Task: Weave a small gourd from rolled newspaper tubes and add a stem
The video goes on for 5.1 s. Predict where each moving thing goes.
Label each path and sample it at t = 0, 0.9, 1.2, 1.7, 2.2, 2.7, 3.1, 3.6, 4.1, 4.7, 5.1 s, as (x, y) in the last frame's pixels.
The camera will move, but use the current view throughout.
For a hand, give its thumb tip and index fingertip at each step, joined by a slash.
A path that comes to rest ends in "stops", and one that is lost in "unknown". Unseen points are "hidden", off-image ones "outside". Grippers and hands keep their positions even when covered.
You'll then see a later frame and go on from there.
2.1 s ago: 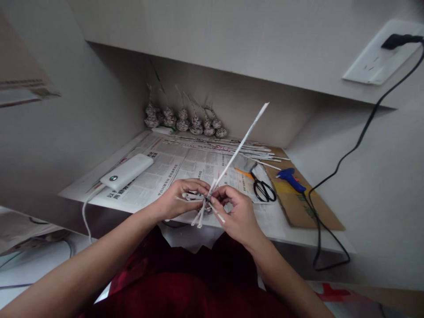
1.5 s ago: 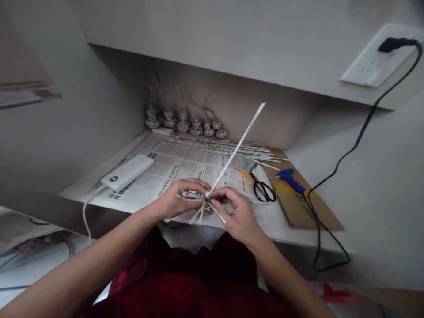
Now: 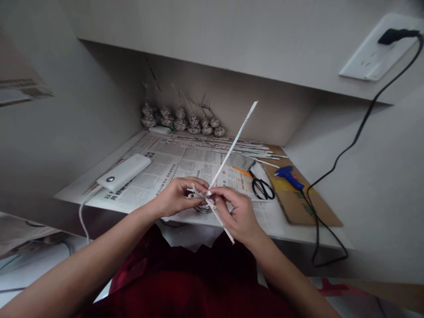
black-handled scissors: (259, 185) (257, 184) (259, 184) (262, 179) (233, 210) (231, 209) (231, 209) (230, 207) (236, 209) (235, 205) (238, 203)
left hand: (207, 202)/(210, 196) (204, 205)/(209, 200) (202, 202)/(204, 198) (203, 202)/(203, 197) (204, 200)/(204, 196) (203, 200)/(203, 196) (205, 199)/(206, 195) (206, 200)/(207, 194) (207, 197)/(206, 190) stops
right hand: (215, 200)/(207, 194) (258, 186)/(257, 183) (261, 186)/(263, 182) (264, 188)/(265, 184) (240, 223)/(237, 206) (238, 223)/(238, 205) (237, 224)/(240, 207) (239, 219)/(237, 207) (243, 223)/(240, 210) (240, 217)/(240, 204) (244, 212)/(245, 201)

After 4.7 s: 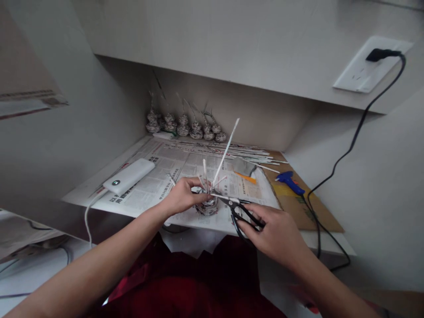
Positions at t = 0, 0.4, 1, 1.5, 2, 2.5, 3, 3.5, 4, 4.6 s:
woven newspaper gourd with protruding tubes: (207, 202) (206, 203) (197, 203) (196, 204) (194, 203) (194, 203) (193, 203) (193, 205) stops
black-handled scissors: (237, 208) (239, 206) (260, 188) (264, 191) stops
left hand: (212, 197)/(213, 191) (209, 198)/(210, 193) (201, 196)/(199, 192) (200, 195)/(201, 192) (197, 192)/(198, 191) (198, 191)/(199, 190) (199, 190)/(198, 187) (196, 190)/(194, 188) (198, 194)/(203, 196) (200, 196)/(198, 191)
right hand: (242, 220)/(241, 208) (245, 216)/(247, 205) (264, 194)/(268, 191) (201, 194)/(200, 189) (201, 186)/(203, 187) (200, 188)/(200, 187) (203, 186)/(202, 187) (199, 187)/(201, 187) (199, 185)/(201, 187) (201, 189)/(202, 185)

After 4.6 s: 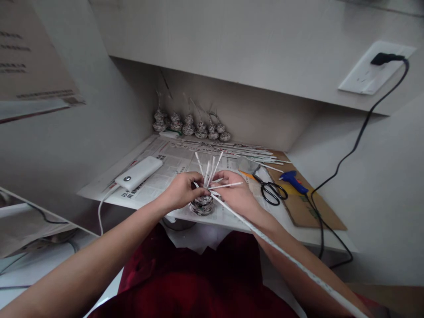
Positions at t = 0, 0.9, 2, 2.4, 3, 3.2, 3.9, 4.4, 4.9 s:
woven newspaper gourd with protruding tubes: (202, 202) (206, 202) (214, 199) (216, 201) (211, 199) stops
left hand: (209, 192)/(207, 187) (209, 188)/(207, 188) (213, 180)/(212, 180) (218, 184)/(217, 185) (215, 189)/(212, 184) (215, 189)/(214, 185) (216, 191)/(216, 186) stops
right hand: (210, 185)/(211, 181) (215, 185)/(213, 185) (223, 180)/(214, 179) (227, 187)/(221, 185) (218, 183)/(218, 189) (218, 184)/(218, 189) (221, 187)/(219, 187) (221, 180)/(223, 184) (223, 195)/(218, 195)

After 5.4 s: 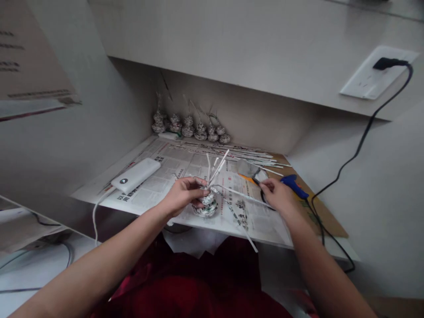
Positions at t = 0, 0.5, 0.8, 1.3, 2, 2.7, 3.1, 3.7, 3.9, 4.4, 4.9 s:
woven newspaper gourd with protruding tubes: (205, 203) (200, 200) (198, 202) (197, 199) (202, 211) (205, 211) (202, 199) (201, 196) (201, 195) (200, 195) (199, 197)
black-handled scissors: (264, 190) (266, 194) (283, 184) (294, 218) (234, 205) (234, 203) (227, 198) (232, 199) (232, 200) (231, 202) (230, 206)
left hand: (211, 193)/(207, 186) (205, 188)/(202, 181) (204, 188)/(201, 182) (205, 187)/(200, 181) (211, 195)/(208, 189) (214, 195)/(211, 190) (210, 183)/(209, 179) (209, 183)/(205, 179) (211, 185)/(208, 180) (212, 189)/(210, 184) (211, 192)/(209, 186)
right hand: (261, 185)/(262, 185) (267, 196)/(271, 195) (276, 194)/(277, 185) (269, 215)/(268, 208) (232, 216)/(236, 202) (232, 211)/(237, 205) (223, 200)/(231, 206) (230, 207)/(237, 208) (229, 207)/(235, 207) (229, 209)/(234, 203) (227, 214)/(234, 217)

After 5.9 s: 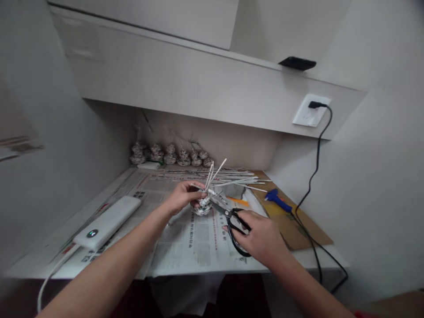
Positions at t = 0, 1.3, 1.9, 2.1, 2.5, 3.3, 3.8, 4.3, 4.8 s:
black-handled scissors: (231, 218) (224, 208) (225, 209) (224, 208) (225, 208) (230, 205) (226, 206) stops
right hand: (232, 226)/(234, 222) (227, 215)/(234, 216) (226, 216)/(231, 215) (226, 217)/(231, 215) (228, 217)/(232, 213) (233, 213)/(237, 207) (230, 215)/(235, 210) (230, 215)/(234, 211) (228, 214)/(234, 215)

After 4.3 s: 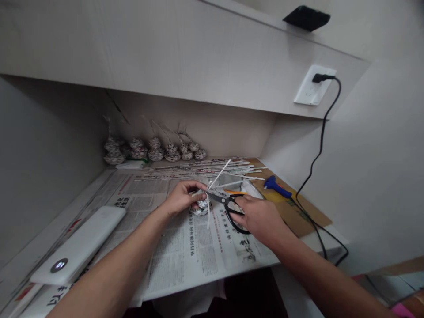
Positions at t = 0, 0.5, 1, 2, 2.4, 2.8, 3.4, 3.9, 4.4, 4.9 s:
woven newspaper gourd with protruding tubes: (201, 204) (201, 205) (200, 203) (201, 207) (200, 205) (200, 203) (201, 199) (201, 191) stops
black-handled scissors: (229, 204) (227, 205) (236, 224) (254, 205) stops
left hand: (211, 196)/(208, 193) (210, 197)/(208, 193) (208, 193)/(205, 190) (208, 192)/(204, 189) (208, 191)/(205, 187) (208, 188)/(205, 185) (208, 190)/(207, 185) (209, 191)/(210, 186) stops
right hand: (233, 212)/(237, 206) (231, 211)/(238, 212) (236, 227)/(246, 229) (214, 192)/(210, 186) (213, 189)/(209, 189) (211, 190)/(207, 191) (210, 187)/(208, 189) (212, 187)/(214, 187) (215, 186)/(218, 187) (214, 187)/(215, 189)

